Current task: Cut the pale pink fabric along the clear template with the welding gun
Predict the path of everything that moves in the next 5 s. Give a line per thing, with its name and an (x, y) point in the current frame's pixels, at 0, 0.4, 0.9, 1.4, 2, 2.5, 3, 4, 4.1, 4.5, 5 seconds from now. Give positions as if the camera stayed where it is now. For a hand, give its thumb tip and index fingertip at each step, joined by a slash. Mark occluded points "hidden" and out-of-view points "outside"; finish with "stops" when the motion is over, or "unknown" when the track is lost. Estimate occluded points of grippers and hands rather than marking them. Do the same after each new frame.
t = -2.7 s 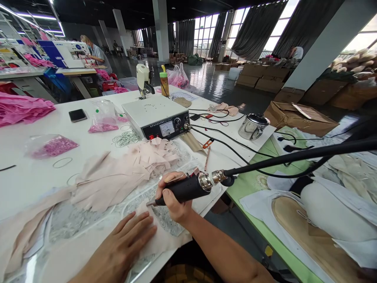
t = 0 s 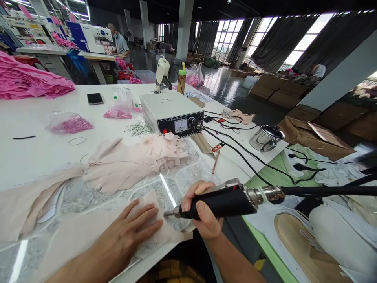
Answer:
black handheld welding gun: (221, 202) (246, 219) (248, 225) (247, 224) (243, 217) (214, 202) (212, 201) (255, 226) (255, 226) (267, 236) (266, 238)
left hand: (135, 230)/(163, 223) (119, 223)/(155, 213) (149, 237)/(160, 215) (149, 247)/(164, 221) (151, 251)/(164, 220) (151, 254)/(164, 221) (153, 253)/(164, 221) (155, 243)/(164, 223) (156, 244)/(165, 222) (160, 245)/(171, 224) (164, 247)/(176, 225)
right hand: (198, 203)/(198, 197) (224, 218)/(219, 206) (223, 224)/(219, 211) (224, 223)/(219, 211) (218, 214)/(213, 203) (192, 202)/(191, 193) (186, 201)/(187, 194) (229, 225)/(225, 211) (229, 227)/(225, 212) (232, 231)/(229, 217) (234, 233)/(229, 219)

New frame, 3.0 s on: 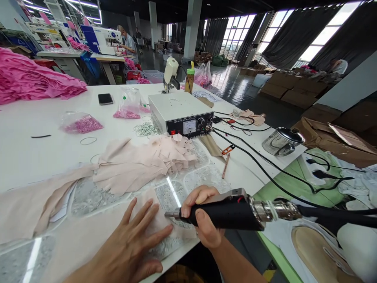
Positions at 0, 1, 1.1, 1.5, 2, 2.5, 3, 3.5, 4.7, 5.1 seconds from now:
black handheld welding gun: (225, 213) (277, 246) (277, 246) (293, 260) (292, 262) (292, 266) (294, 266) (295, 262) (270, 254) (261, 248)
left hand: (159, 260)/(171, 227) (162, 252)/(171, 230) (163, 252)/(173, 229) (167, 253)/(179, 232) (171, 255)/(184, 233) (170, 257)/(184, 235) (172, 256)/(184, 234) (173, 256)/(185, 234) (173, 268)/(185, 237) (179, 273)/(185, 237)
right hand: (197, 211)/(197, 203) (246, 242)/(240, 226) (245, 244)/(240, 226) (250, 250)/(246, 232) (253, 253)/(245, 235) (254, 257)/(246, 240) (256, 260)/(248, 242) (255, 257)/(247, 240) (235, 248)/(228, 230) (223, 241)/(222, 232)

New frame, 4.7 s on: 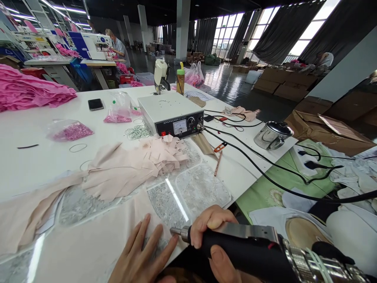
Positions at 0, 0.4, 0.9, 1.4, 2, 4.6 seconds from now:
black handheld welding gun: (250, 250) (243, 245) (229, 237) (222, 226) (196, 201) (213, 209)
left hand: (168, 271)/(177, 239) (172, 276)/(178, 239) (171, 275)/(176, 240) (171, 268)/(177, 239) (174, 279)/(178, 239) unknown
right hand: (217, 247)/(212, 229) (207, 240)/(207, 231) (197, 234)/(197, 221) (191, 227)/(193, 214) (171, 200)/(176, 191) (211, 201)/(203, 189)

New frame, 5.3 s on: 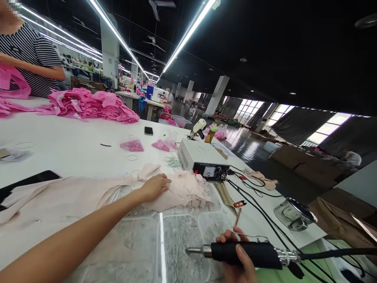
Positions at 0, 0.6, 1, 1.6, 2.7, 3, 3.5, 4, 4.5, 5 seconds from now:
black handheld welding gun: (244, 255) (253, 261) (259, 267) (263, 266) (251, 247) (247, 240) (241, 231) (237, 227) (234, 224) (232, 221)
tapered pale pink fabric piece: (158, 189) (159, 191) (159, 193) (157, 234) (145, 235) (147, 222) stops

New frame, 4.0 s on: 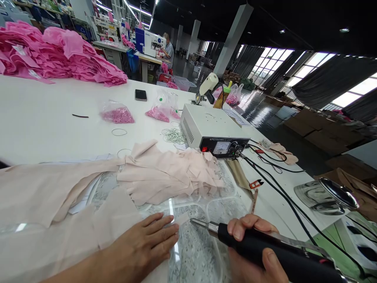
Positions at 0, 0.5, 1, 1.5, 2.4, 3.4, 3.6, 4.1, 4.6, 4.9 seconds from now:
black handheld welding gun: (277, 254) (273, 249) (271, 248) (272, 244) (269, 244) (274, 245) (279, 244) (290, 246) (286, 249) (279, 250)
right hand: (269, 247)/(259, 229) (264, 244)/(254, 227) (257, 239)/(250, 231) (259, 237)/(252, 224) (254, 234)/(249, 221) (255, 231)/(250, 221) (264, 233)/(256, 220) (270, 234)/(261, 222) (264, 235)/(259, 222) (258, 235)/(253, 222)

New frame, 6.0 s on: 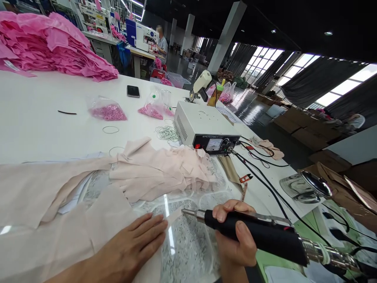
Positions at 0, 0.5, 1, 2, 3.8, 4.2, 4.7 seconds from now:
black handheld welding gun: (256, 234) (247, 235) (246, 234) (252, 237) (290, 271) outside outside
tapered pale pink fabric piece: (123, 228) (123, 228) (123, 228) (123, 228) hidden (137, 238) (143, 232)
right hand: (241, 221)/(237, 211) (231, 226)/(227, 215) (229, 226)/(226, 216) (235, 228)/(230, 218) (261, 258)/(252, 241) outside/(272, 263) outside/(278, 271)

